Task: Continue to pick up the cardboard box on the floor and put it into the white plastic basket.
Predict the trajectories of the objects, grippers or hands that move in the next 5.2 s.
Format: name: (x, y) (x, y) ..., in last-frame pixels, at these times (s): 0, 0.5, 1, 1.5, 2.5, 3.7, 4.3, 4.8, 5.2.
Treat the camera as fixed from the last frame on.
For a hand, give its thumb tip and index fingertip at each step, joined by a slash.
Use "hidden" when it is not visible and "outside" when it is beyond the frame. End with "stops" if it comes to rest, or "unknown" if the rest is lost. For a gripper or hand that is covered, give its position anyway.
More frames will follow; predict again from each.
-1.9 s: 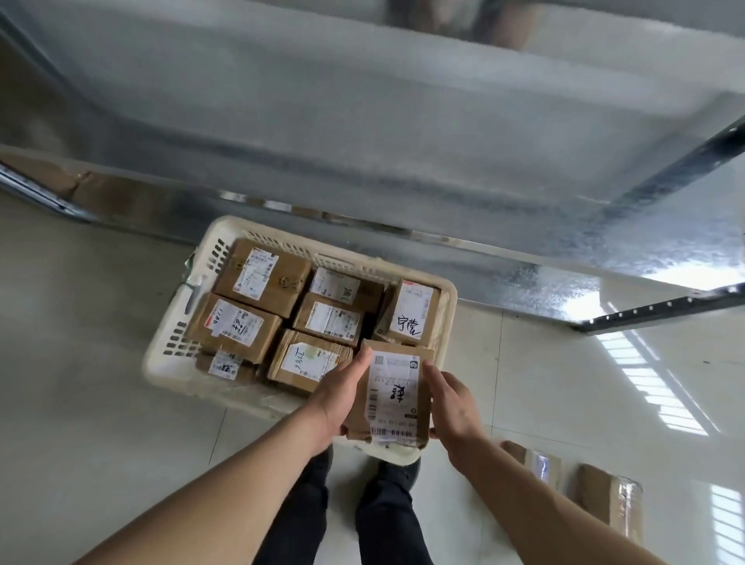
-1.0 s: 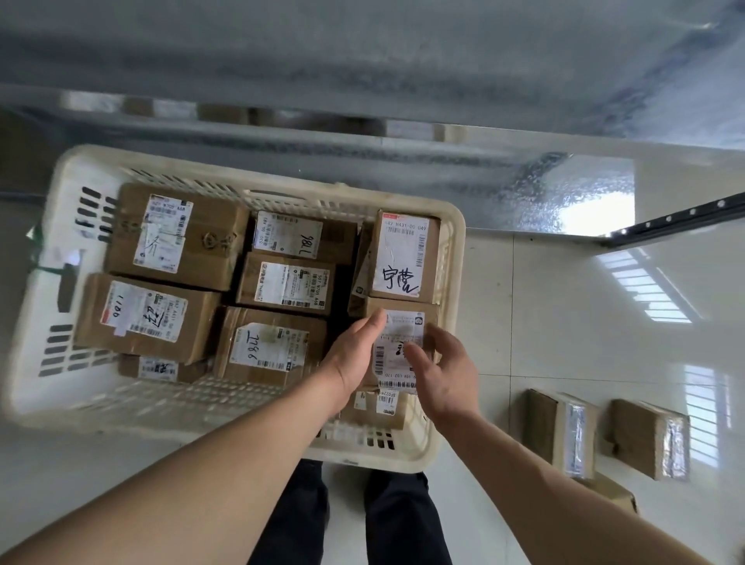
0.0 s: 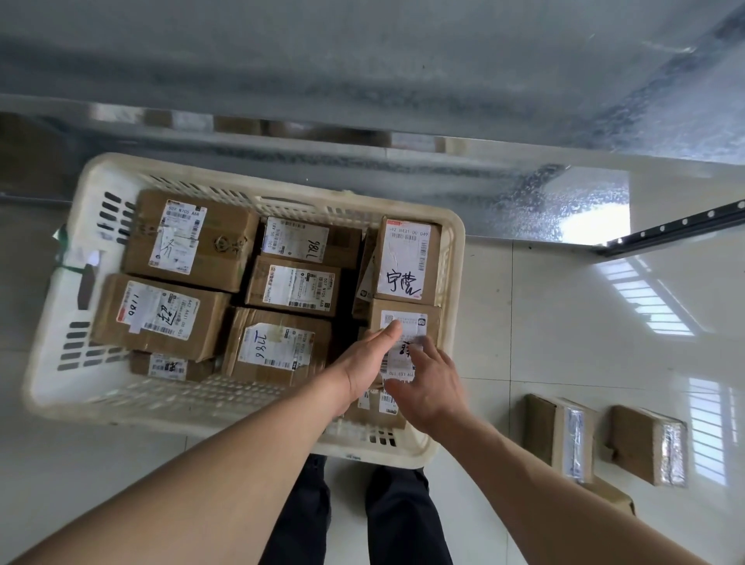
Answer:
left hand: (404, 314)/(407, 323) (406, 309)/(411, 319) (401, 327)/(371, 247) unknown
right hand: (388, 378)/(398, 352) (389, 377)/(401, 342) (425, 357)/(459, 289) unknown

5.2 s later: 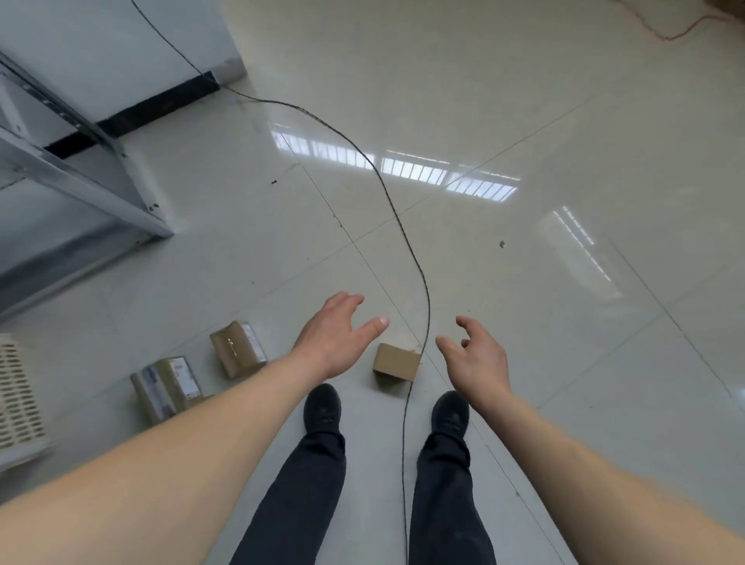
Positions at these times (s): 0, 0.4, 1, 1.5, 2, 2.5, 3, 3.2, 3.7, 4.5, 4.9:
small cardboard box with bold handwriting: (397, 362) (397, 362) (392, 365) (383, 356) (377, 350) (363, 313) (208, 356) (23, 466) outside outside outside
left hand: (382, 315)/(361, 291) (377, 331)/(362, 327) (382, 336)/(373, 343) (363, 330)/(369, 341) (357, 323)/(368, 338) (324, 287)/(346, 304) (41, 383)/(150, 369) outside unknown
right hand: (443, 335)/(458, 315) (411, 347)/(419, 336) (401, 353)/(414, 344) (403, 342)/(401, 350) (396, 333)/(393, 339) (389, 278)/(385, 297) (206, 267)/(238, 311) outside/(65, 384) unknown

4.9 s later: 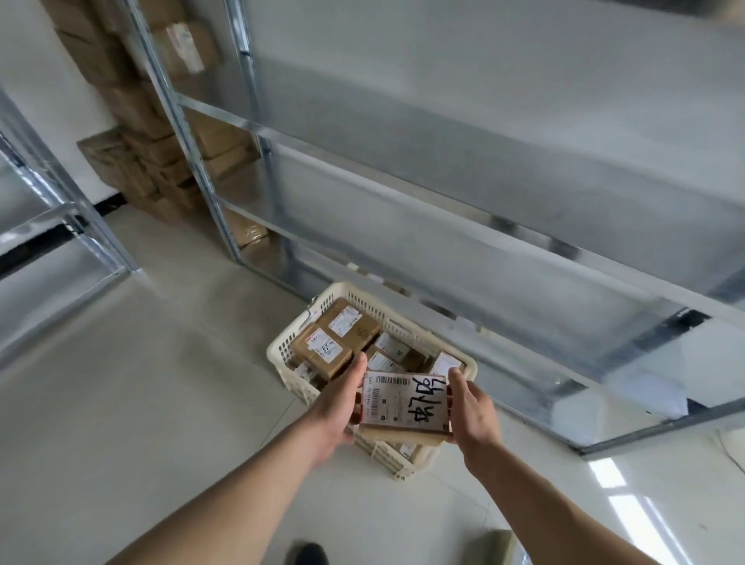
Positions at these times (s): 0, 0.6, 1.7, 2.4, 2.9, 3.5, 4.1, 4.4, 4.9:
small cardboard box with bold handwriting: (404, 407) (396, 348) (407, 338) (410, 350) stops
left hand: (360, 354)/(385, 394) (374, 296)/(387, 333) (407, 303)/(403, 325) (411, 320)/(409, 339) (421, 308)/(418, 316) (476, 364)/(471, 366) (598, 533)/(582, 517) (632, 557)/(595, 519) (622, 552)/(616, 554)
right hand: (450, 366)/(435, 387) (436, 326)/(421, 350) (423, 332)/(420, 342) (421, 346)/(432, 357) (439, 326)/(442, 334) (500, 394)/(514, 408) outside outside outside

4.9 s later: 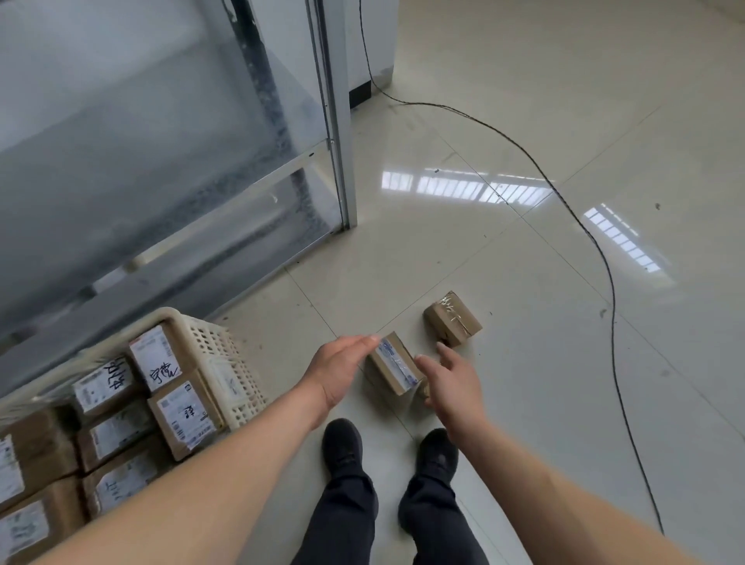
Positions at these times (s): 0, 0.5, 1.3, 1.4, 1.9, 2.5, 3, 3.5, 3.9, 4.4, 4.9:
cardboard box with green tape: (395, 363) (397, 367) (385, 362) (380, 361) (375, 371) (362, 352) (292, 362) (153, 440) (121, 432) (145, 412) (145, 411)
left hand: (375, 338)/(378, 340) (399, 331)/(399, 338) (375, 325)/(367, 330) (365, 324)/(366, 337) (352, 334)/(359, 350) (328, 318)/(345, 333) (190, 362)/(237, 364) outside/(25, 472) outside/(28, 452) (25, 434)/(69, 421) (9, 426)/(64, 417)
right hand: (412, 355)/(436, 338) (403, 370)/(412, 370) (394, 370)/(411, 364) (394, 364)/(407, 360) (398, 357)/(391, 372) (382, 321)/(377, 335) (278, 321)/(288, 340) (67, 439)/(93, 448) (21, 453)/(75, 446) (89, 433)/(108, 407) (73, 432)/(112, 402)

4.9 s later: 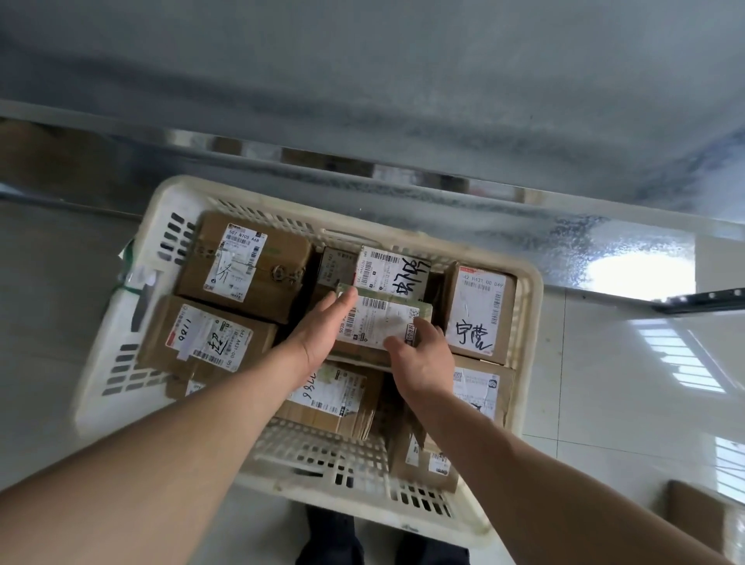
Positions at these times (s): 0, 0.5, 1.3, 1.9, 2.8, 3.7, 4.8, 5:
left hand: (356, 277)/(350, 284) (400, 271)/(384, 283) outside/(664, 470) outside outside outside/(561, 555) outside outside
right hand: (387, 336)/(408, 317) (445, 333)/(465, 304) outside outside outside outside outside outside

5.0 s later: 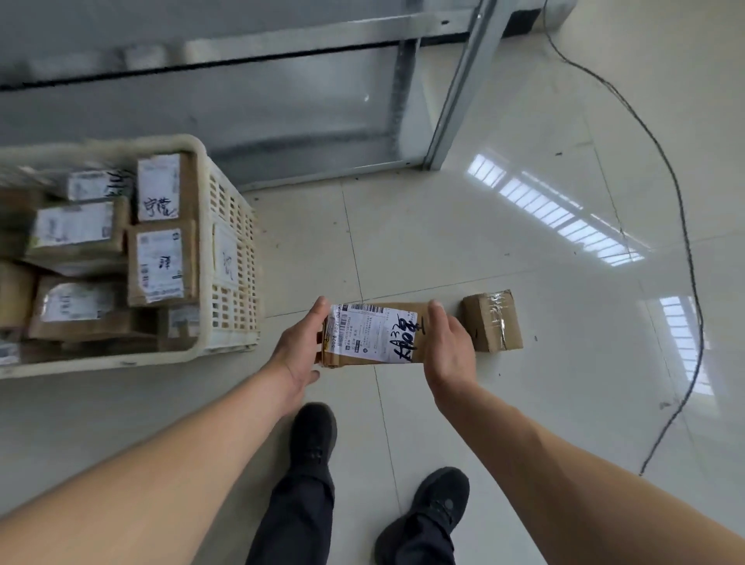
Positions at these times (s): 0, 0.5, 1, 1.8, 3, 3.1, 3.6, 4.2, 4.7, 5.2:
worn oblong cardboard box with handwritten label: (375, 334) (135, 286) outside outside (35, 284) stops
left hand: (324, 297)/(340, 313) outside/(22, 260) outside outside (23, 297)/(42, 230) (27, 295)/(49, 232) (38, 290)/(41, 225) (63, 318)/(97, 264) (46, 286)/(62, 223) (99, 297)/(108, 220)
right hand: (437, 302)/(417, 328) (234, 219)/(242, 247) outside outside/(35, 273) (101, 285)/(81, 231) (102, 285)/(86, 233) (83, 287)/(68, 235) (163, 304)/(132, 261) (110, 277)/(96, 221) (162, 281)/(164, 205)

